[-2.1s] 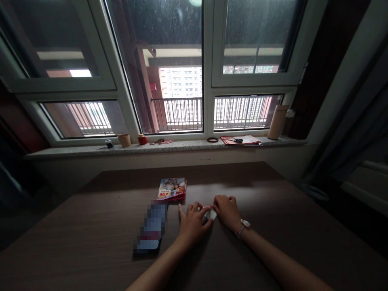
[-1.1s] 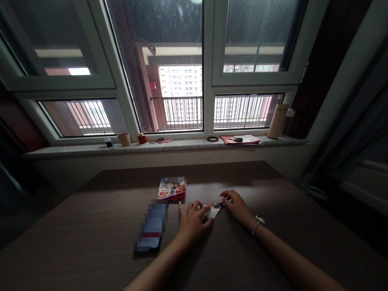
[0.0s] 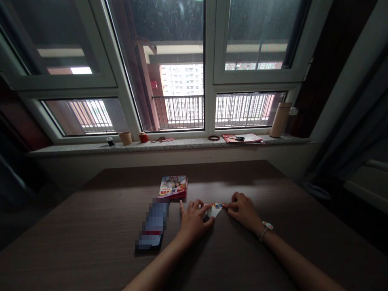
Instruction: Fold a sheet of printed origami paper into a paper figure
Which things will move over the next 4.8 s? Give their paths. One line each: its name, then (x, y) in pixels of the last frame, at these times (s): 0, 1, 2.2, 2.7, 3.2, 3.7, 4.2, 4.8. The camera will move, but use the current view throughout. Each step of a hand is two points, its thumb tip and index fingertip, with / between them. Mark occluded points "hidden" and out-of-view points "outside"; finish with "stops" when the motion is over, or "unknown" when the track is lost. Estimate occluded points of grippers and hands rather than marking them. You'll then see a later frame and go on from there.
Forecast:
right hand: (229, 209)/(223, 206) (225, 203)/(223, 205) (222, 207)/(222, 206) (219, 211)/(222, 207) (215, 218)/(222, 208) (221, 209)/(221, 207) (214, 218)/(221, 209) (218, 213)/(221, 208)

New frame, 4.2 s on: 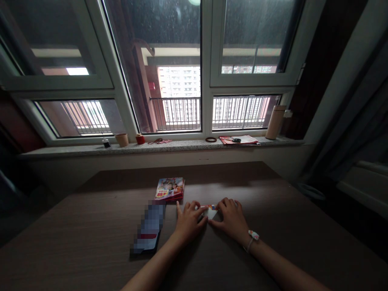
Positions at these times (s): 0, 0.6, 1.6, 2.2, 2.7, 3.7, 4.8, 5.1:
right hand: (211, 220)/(218, 210) (214, 215)/(217, 210) (223, 203)/(223, 202) (223, 203)/(224, 201) (225, 200)/(225, 201) (214, 216)/(216, 203) (217, 210)/(217, 203) (224, 204)/(220, 201)

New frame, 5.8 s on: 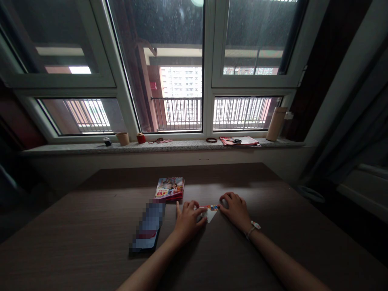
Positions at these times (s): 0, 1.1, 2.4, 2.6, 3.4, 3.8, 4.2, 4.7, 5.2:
folded printed origami paper: (210, 212) (209, 211) (205, 213) (204, 212) (205, 213) (206, 213) (205, 214) (207, 216) (204, 201)
left hand: (205, 219)/(208, 209) (205, 219)/(205, 209) (193, 209)/(197, 207) (190, 208)/(196, 205) (188, 205)/(191, 206) (193, 208)/(193, 207) (199, 215)/(197, 209) (199, 213)/(199, 202) (200, 211)/(204, 208)
right hand: (221, 204)/(221, 200) (223, 203)/(220, 198) (213, 216)/(208, 214) (214, 216)/(208, 214) (212, 216)/(208, 214) (213, 216)/(208, 213) (214, 216)/(208, 205) (213, 214)/(210, 211) (207, 206)/(210, 208)

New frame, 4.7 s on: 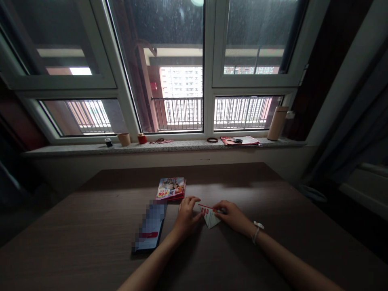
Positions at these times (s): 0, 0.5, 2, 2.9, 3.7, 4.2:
folded printed origami paper: (210, 216) (206, 201) (207, 209) stops
left hand: (202, 213)/(201, 202) (203, 211)/(206, 209) (207, 217)/(207, 211) (205, 215)/(205, 205) (198, 214)/(203, 205) (203, 216)/(205, 208)
right hand: (215, 214)/(212, 211) (210, 206)/(212, 208) (207, 210)/(207, 207) (213, 208)/(210, 202) (217, 214)/(203, 209) (212, 218)/(203, 213)

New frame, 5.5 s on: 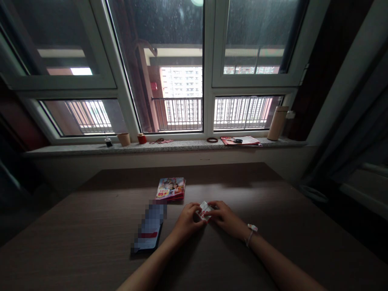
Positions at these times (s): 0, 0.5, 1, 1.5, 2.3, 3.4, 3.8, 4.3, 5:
left hand: (204, 222)/(204, 213) (204, 222)/(206, 212) (205, 224)/(206, 207) (205, 223)/(206, 207) (206, 223)/(206, 204) (204, 208)/(207, 205) (205, 209)/(205, 205) (206, 214)/(205, 205) (206, 221)/(205, 203)
right hand: (211, 218)/(204, 215) (211, 217)/(203, 213) (213, 211)/(208, 207) (211, 213)/(207, 209) (212, 213)/(206, 207) (212, 212)/(208, 208) (212, 212)/(208, 208) (212, 212)/(207, 208) (212, 213)/(205, 204)

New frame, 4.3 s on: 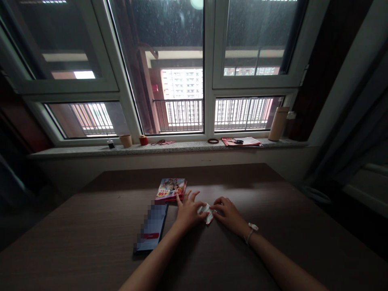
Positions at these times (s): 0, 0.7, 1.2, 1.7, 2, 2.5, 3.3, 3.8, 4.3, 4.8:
left hand: (207, 215)/(207, 206) (208, 222)/(206, 204) (208, 221)/(205, 204) (208, 222)/(206, 204) (209, 221)/(206, 204) (208, 221)/(205, 204) (207, 218)/(204, 207) (205, 219)/(203, 208) (204, 220)/(201, 211) (203, 217)/(200, 212)

